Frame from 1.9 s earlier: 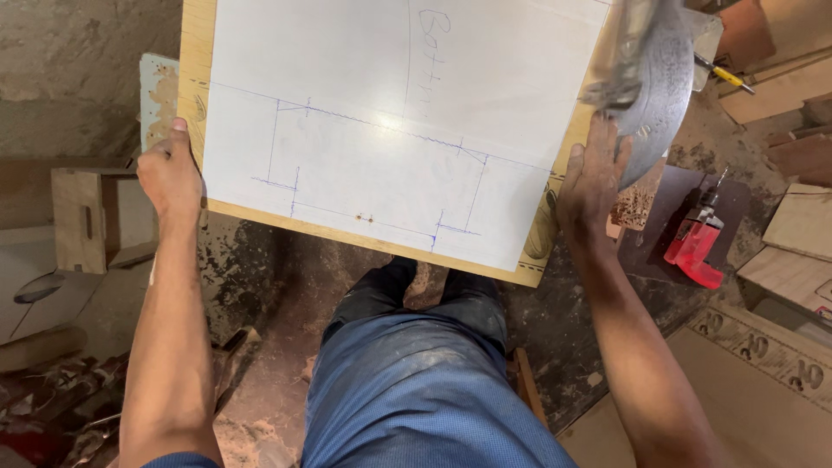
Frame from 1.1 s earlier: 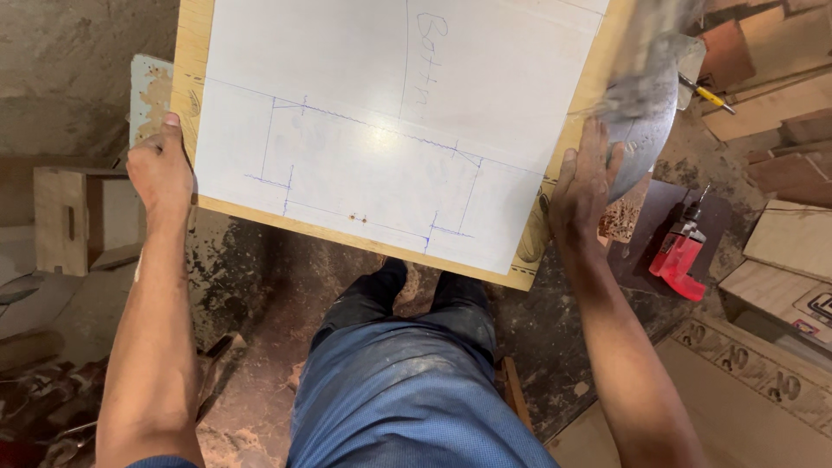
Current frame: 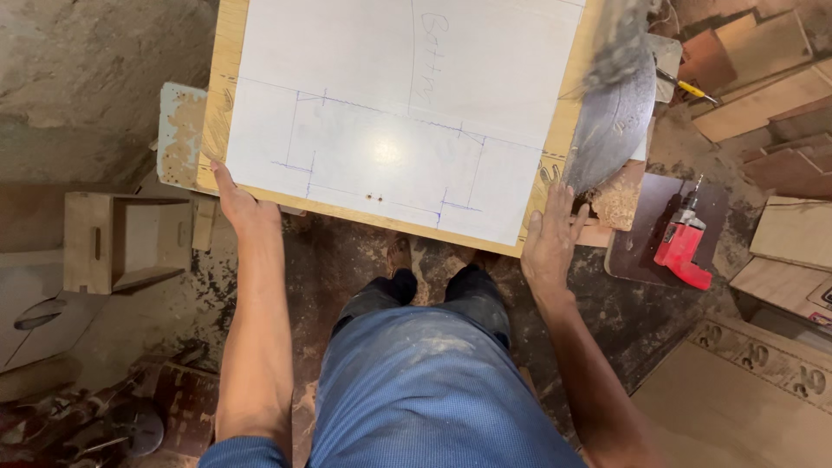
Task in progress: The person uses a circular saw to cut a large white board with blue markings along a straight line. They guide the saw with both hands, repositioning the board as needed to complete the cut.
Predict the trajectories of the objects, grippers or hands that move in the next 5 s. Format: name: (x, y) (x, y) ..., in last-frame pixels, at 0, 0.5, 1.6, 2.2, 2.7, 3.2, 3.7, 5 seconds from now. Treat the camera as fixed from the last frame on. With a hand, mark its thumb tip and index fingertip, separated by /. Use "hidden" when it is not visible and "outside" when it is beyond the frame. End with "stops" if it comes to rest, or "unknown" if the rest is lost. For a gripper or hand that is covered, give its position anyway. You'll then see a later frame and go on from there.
left hand: (211, 163)/(231, 143) (215, 165)/(232, 151) (212, 151)/(228, 135) (209, 148)/(229, 131) (210, 148)/(229, 131) (209, 141)/(228, 127) (209, 135)/(229, 120) (220, 26)/(214, 26)
right hand: (536, 213)/(556, 185) (538, 211)/(559, 182) (541, 204)/(560, 178) (541, 201)/(561, 174) (544, 198)/(564, 171) (545, 196)/(564, 170) (546, 195)/(568, 169) (548, 189)/(564, 161)

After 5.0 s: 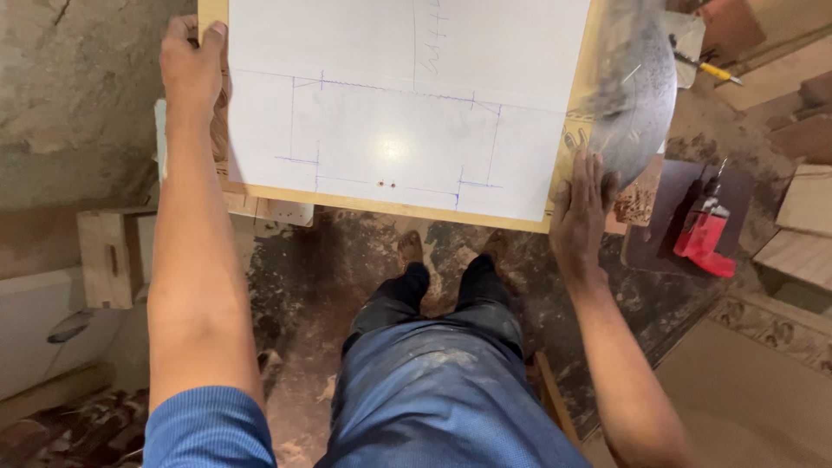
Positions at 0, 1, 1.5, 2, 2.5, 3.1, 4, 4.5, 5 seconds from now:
plywood board with white paper template and blue markings: (397, 91) (380, 126) (403, 155) (458, 196) (453, 191) (459, 202) (462, 198) (464, 202) (459, 195)
left hand: (212, 28)/(206, 28) (245, 191)/(247, 190) (321, 287)/(332, 291) (429, 363)/(444, 372) (422, 362)/(434, 375) (429, 369)/(439, 382) (434, 365)/(443, 380) (436, 367)/(446, 386) (432, 360)/(437, 380)
right hand: (565, 182)/(581, 152) (600, 144)/(604, 114) (615, 86)/(638, 59) (623, 67)/(634, 35) (610, 65)/(628, 31) (611, 74)/(625, 41) (617, 64)/(635, 36) (623, 66)/(633, 49) (629, 62)/(638, 38)

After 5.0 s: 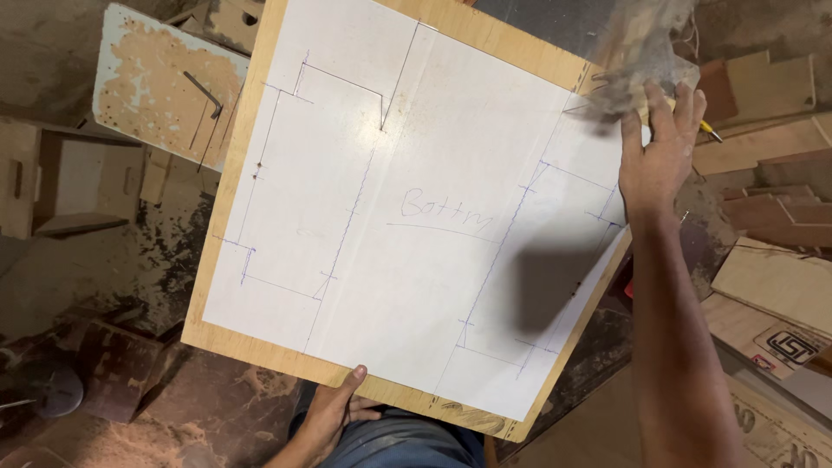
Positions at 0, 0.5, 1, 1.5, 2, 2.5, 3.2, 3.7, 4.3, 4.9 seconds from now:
left hand: (361, 363)/(362, 377) (364, 361)/(365, 374) (362, 359)/(358, 372) (362, 357)/(373, 373) (367, 360)/(367, 370) (365, 358)/(370, 375) (368, 361)/(369, 372) (368, 357)/(371, 368) stops
right hand: (631, 119)/(648, 97) (633, 114)/(652, 86) (635, 115)/(657, 85) (643, 116)/(663, 89) (646, 110)/(668, 76) (644, 103)/(678, 81) (690, 95)/(695, 82) (662, 113)/(704, 87) (710, 100)/(695, 81) (691, 94)/(711, 68)

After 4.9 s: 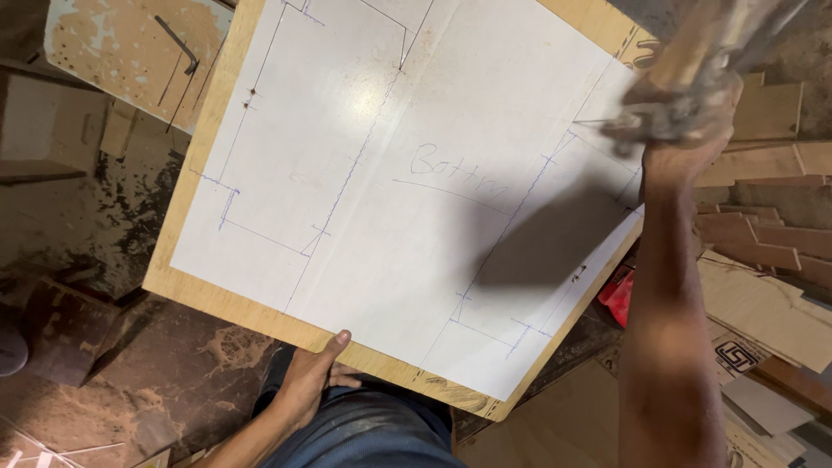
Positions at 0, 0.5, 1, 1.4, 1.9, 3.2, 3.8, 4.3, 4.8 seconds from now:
plywood board with white paper template and blue markings: (424, 166) (423, 162) (424, 160) (426, 154) (428, 157) (431, 148) (420, 129) (443, 101) (522, 71)
left hand: (344, 331)/(348, 343) (342, 326)/(345, 336) (344, 326)/(345, 333) (342, 323)/(346, 337) (344, 322)/(347, 336) (343, 316)/(347, 323) (310, 269)/(305, 293) (211, 159)/(218, 149) (273, 206)/(253, 185)
right hand: (691, 87)/(713, 63) (680, 81)/(705, 72) (707, 71)/(730, 53) (673, 77)/(694, 54) (684, 76)/(701, 64) (695, 75)/(711, 46) (716, 93)/(738, 74) (694, 154)/(702, 166) (609, 241)/(585, 267)

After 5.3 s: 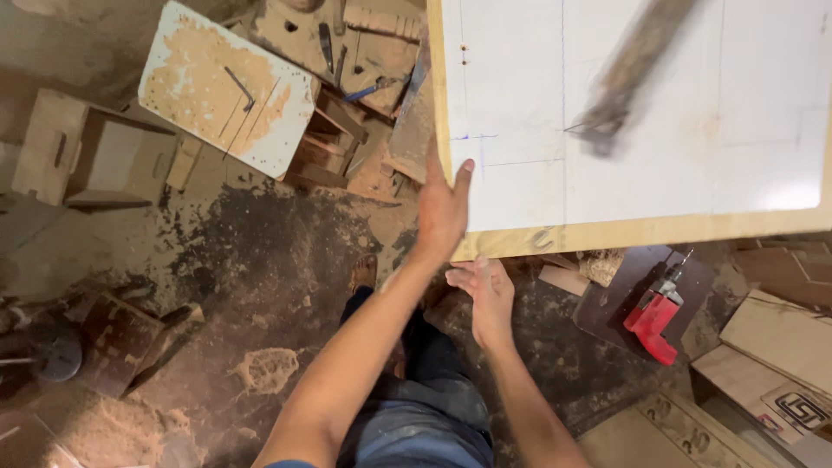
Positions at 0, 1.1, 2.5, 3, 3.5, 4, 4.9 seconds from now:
plywood board with white paper template and blue markings: (630, 104) (647, 171) (628, 157) (621, 154) (620, 150) (626, 147) (632, 142)
left hand: (470, 165)/(435, 135) (495, 181)/(467, 144) (477, 144)/(455, 107) (472, 154)/(442, 122) (473, 146)/(444, 115) (479, 140)/(451, 108) (488, 136)/(457, 99)
right hand: (482, 259)/(466, 261) (627, 307)/(619, 314) (609, 269)/(608, 265) (617, 263)/(614, 262) (618, 262)/(614, 262) (619, 261)/(616, 262) (625, 260)/(621, 262)

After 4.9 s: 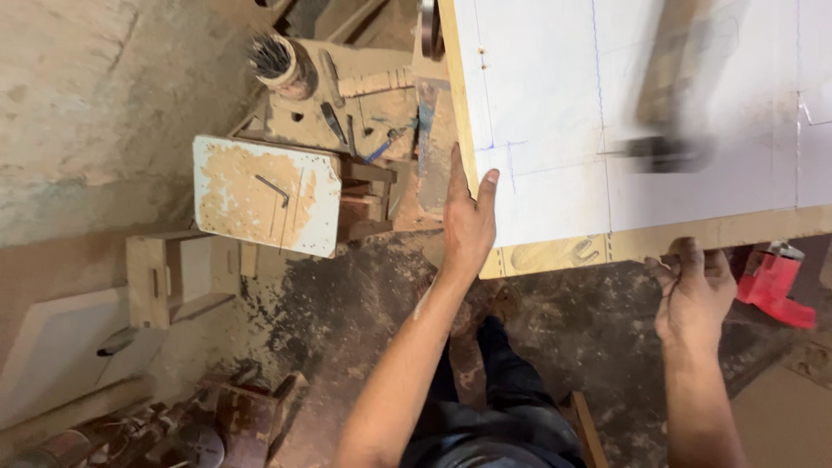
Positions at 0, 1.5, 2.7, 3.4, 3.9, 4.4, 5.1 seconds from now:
plywood board with white paper template and blue markings: (650, 122) (594, 99) (463, 123) (477, 110) (478, 115) stops
left hand: (493, 171)/(454, 144) (506, 195)/(462, 174) (269, 143)/(273, 162) (282, 126)/(281, 155) (285, 114)/(282, 147) (283, 116)/(283, 147) (280, 109)/(280, 145)
right hand: (691, 240)/(687, 242) (562, 234)/(645, 226) (623, 226)/(647, 193) (618, 223)/(650, 193) (621, 218)/(655, 187) stops

